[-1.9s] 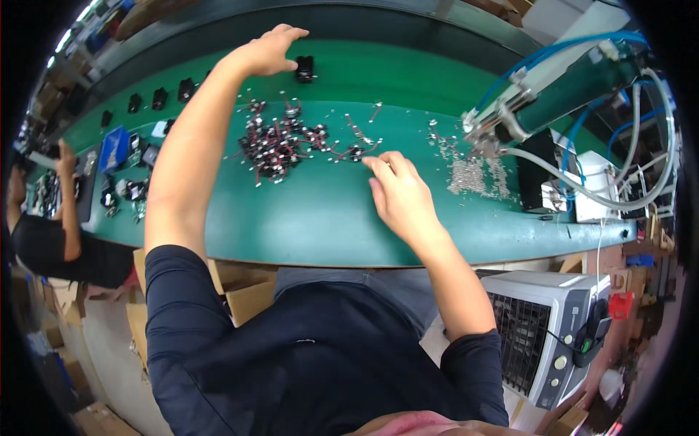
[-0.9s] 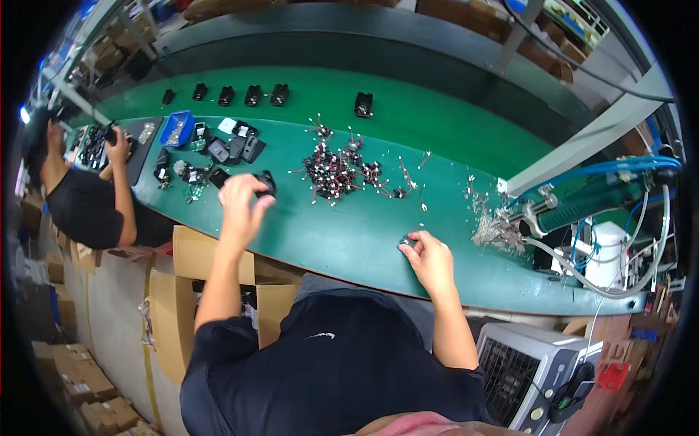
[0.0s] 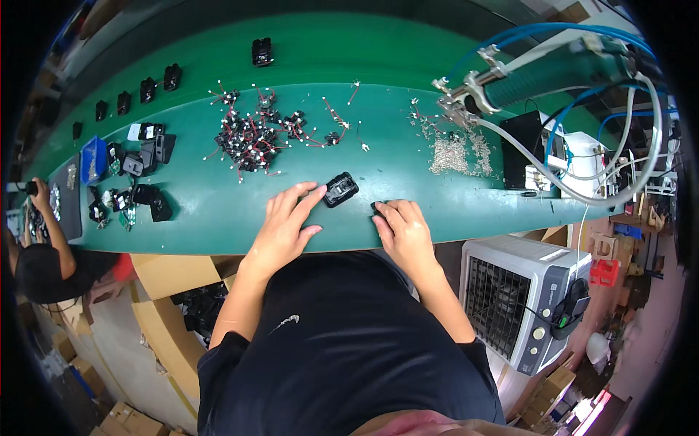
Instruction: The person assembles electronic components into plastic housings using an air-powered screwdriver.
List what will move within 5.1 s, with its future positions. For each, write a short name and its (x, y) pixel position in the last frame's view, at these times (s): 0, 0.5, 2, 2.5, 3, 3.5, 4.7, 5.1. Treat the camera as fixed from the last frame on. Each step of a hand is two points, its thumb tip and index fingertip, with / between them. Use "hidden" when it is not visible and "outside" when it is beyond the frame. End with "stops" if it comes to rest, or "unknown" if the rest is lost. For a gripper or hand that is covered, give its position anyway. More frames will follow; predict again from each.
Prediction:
green pneumatic screwdriver: (546, 76) (546, 76) (546, 76) (548, 140) (501, 165) (500, 166) (479, 155) (486, 157)
black plastic housing: (340, 190) (354, 191) (362, 204) (366, 199) (363, 198) stops
left hand: (317, 232)/(324, 189) (347, 214)/(366, 173) (362, 224)/(368, 183) (371, 225)/(367, 177) stops
right hand: (376, 221)/(379, 208) (384, 213)/(385, 204) (374, 214)/(375, 206) (608, 195)/(531, 88) (542, 229)/(449, 127) (543, 234)/(445, 133) (528, 209)/(423, 121) (530, 213)/(429, 122)

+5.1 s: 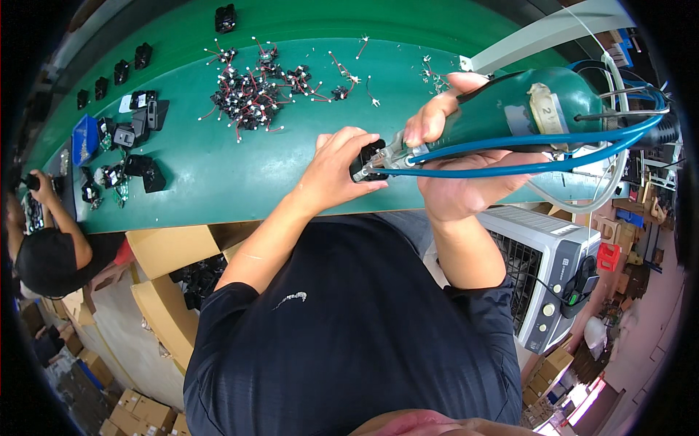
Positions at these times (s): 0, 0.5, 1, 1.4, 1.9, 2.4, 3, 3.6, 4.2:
green pneumatic screwdriver: (508, 118) (491, 121) (611, 133) (585, 125) (569, 46) stops
black plastic housing: (369, 161) (368, 160) (351, 85) (270, 8) (245, 10) stops
black plastic housing: (154, 179) (154, 179) (154, 179) (154, 179) (154, 179) (156, 183) (353, 161) (351, 151) (355, 148)
small wired electronic component: hidden hidden hidden hidden hidden (350, 120) (387, 160) (379, 161) (380, 161)
right hand: (561, 176)/(454, 70) (547, 170)/(437, 82) (655, 191)/(614, 71) (581, 154)/(619, 144) (348, 100)/(345, 85) (353, 120)/(351, 103) (393, 170)/(399, 158) (397, 163)/(387, 154) (391, 169)/(389, 162)

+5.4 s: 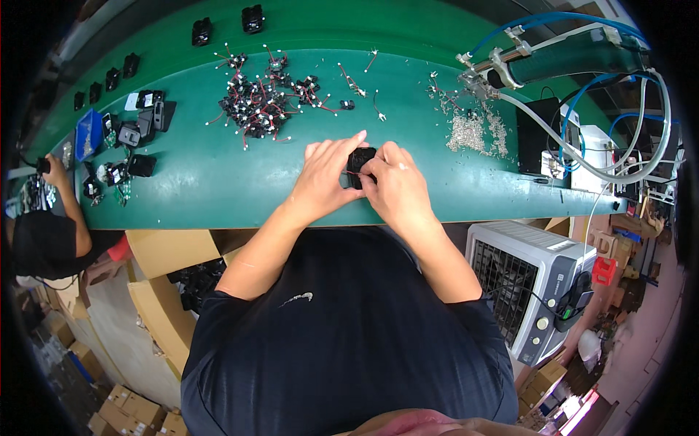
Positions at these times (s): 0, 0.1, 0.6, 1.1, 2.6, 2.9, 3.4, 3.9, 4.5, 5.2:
green pneumatic screwdriver: (557, 60) (557, 60) (557, 60) (572, 141) (543, 141) (491, 124) (482, 133) (597, 142) (589, 123) (589, 123)
black plastic housing: (360, 166) (360, 165) (361, 166) (365, 172) (362, 176) (359, 176) (354, 177) (336, 100) (283, 8) (283, 8)
small wired electronic component: (347, 105) (347, 105) (347, 105) (347, 105) (347, 105) (347, 105) (347, 105) (347, 105) (347, 105) (369, 154)
left hand: (360, 190)/(365, 131) (360, 190)/(364, 131) (363, 190)/(363, 132) (372, 201)/(366, 145) (372, 200)/(370, 148) unknown
right hand: (366, 177)/(369, 175) (367, 178)/(369, 176) (410, 175)/(419, 163) (622, 199)/(568, 82) (603, 222)/(519, 61) (530, 186)/(446, 74) (521, 187)/(426, 98) (641, 180)/(610, 95) (386, 145)/(385, 127) (373, 158)/(372, 150)

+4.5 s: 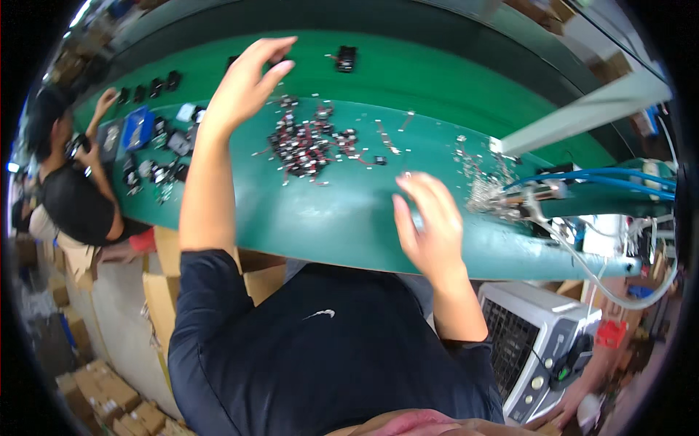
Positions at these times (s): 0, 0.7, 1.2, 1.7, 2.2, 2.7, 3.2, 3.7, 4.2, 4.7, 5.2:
green pneumatic screwdriver: (590, 198) (590, 198) (590, 198) (590, 198) (590, 198) (590, 198) (590, 198) (590, 198) (590, 198) (555, 198) (525, 213)
black plastic housing: (181, 172) (189, 168) (339, 216) (385, 217) (388, 210) (392, 218) (393, 220) (388, 219) (392, 221) stops
small wired electronic component: (380, 160) (395, 208) (401, 214) (413, 237) (411, 235) (399, 226) (392, 223) (387, 222) (391, 227) (396, 231) hidden
left hand: (285, 69)/(288, 42) (202, 170)/(178, 151) (323, 226)/(334, 202) (368, 219)/(390, 224) (393, 241)/(387, 188) (395, 235)/(399, 193) (393, 233)/(399, 197) (392, 233)/(395, 198) (397, 246)/(400, 200) (398, 251)/(403, 200) (400, 254)/(406, 202)
right hand: (409, 203)/(410, 187) (397, 212)/(398, 205) (410, 232)/(403, 221) (427, 236)/(427, 230) (419, 244)/(418, 238) (402, 234)/(404, 228) (397, 230)/(398, 224) (393, 230)/(393, 227) (527, 215)/(557, 200) (604, 271)/(545, 147) (570, 288)/(495, 167)

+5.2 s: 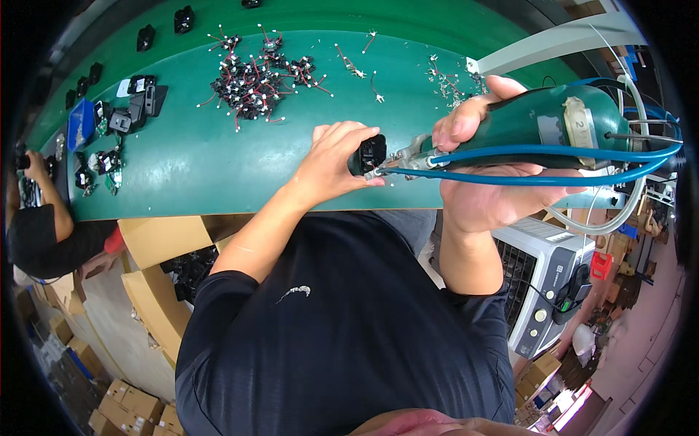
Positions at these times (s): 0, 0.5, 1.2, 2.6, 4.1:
green pneumatic screwdriver: (524, 131) (514, 130) (504, 114) (513, 112) (578, 116)
right hand: (589, 218)/(492, 73) (580, 202)/(482, 76) (585, 179)/(475, 49) (587, 181)/(477, 47) (653, 213)/(577, 36)

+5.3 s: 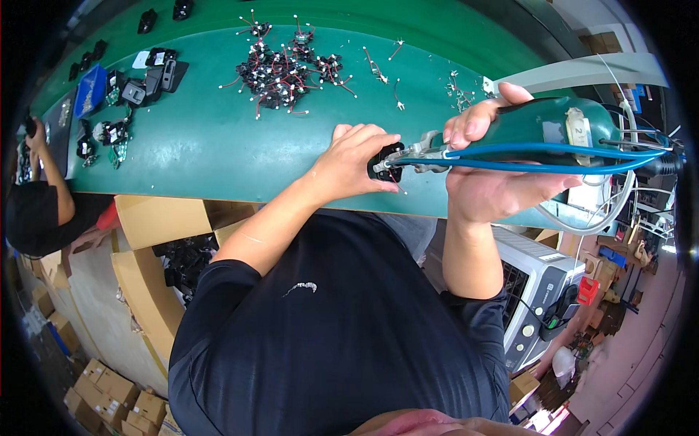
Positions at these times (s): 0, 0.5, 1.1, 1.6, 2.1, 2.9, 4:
green pneumatic screwdriver: (524, 136) (524, 137) (524, 136) (523, 135) (556, 137) (569, 126) (565, 158)
left hand: (392, 191)/(401, 137) (392, 193)/(399, 137) (391, 193)/(400, 137) (392, 192)/(399, 137) (390, 192)/(397, 139) (383, 183)/(395, 131) (376, 31)/(414, 21)
right hand: (582, 207)/(504, 81) (582, 211)/(503, 83) (580, 209)/(501, 82) (578, 209)/(499, 83) (623, 226)/(554, 79) (618, 181)/(557, 77) (592, 198)/(552, 116)

